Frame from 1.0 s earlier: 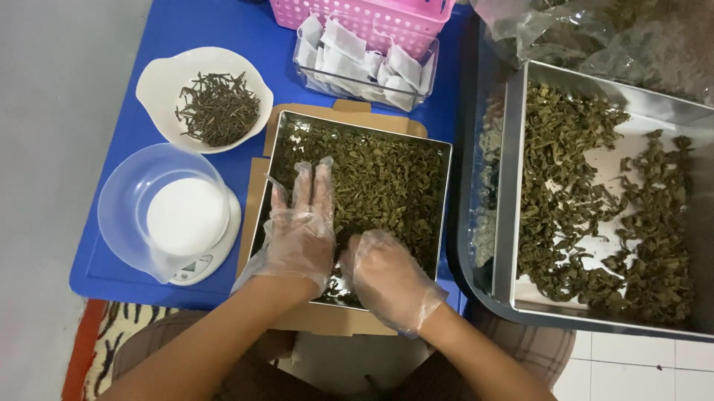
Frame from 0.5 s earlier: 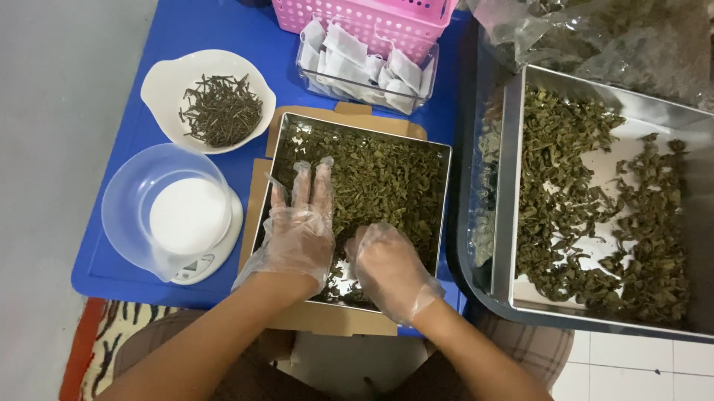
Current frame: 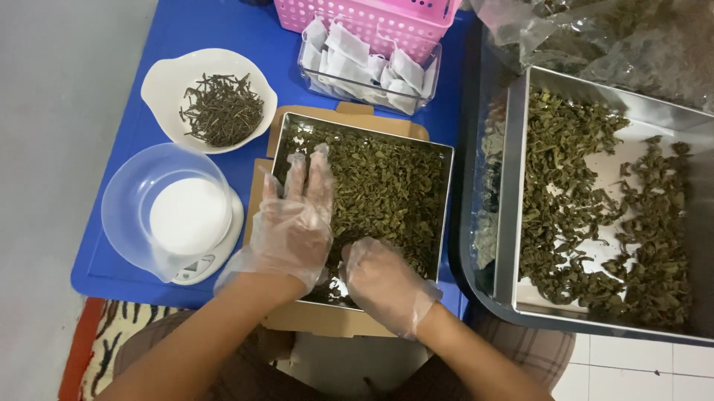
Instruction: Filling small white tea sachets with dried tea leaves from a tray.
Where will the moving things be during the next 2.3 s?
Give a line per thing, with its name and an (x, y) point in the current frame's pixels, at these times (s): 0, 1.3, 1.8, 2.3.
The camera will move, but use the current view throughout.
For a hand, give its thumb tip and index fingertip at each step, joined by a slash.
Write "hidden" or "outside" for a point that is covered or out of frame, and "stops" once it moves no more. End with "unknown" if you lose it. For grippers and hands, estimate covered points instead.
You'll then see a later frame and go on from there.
small dried tea stem: hidden (337, 217) (197, 115) hidden
left hand: (312, 216)/(336, 172) (354, 224)/(346, 230) (228, 104)/(210, 108) (277, 141)/(251, 110)
right hand: (355, 269)/(359, 260) (357, 237)/(343, 227) (352, 246)/(344, 246) (364, 226)/(362, 212)

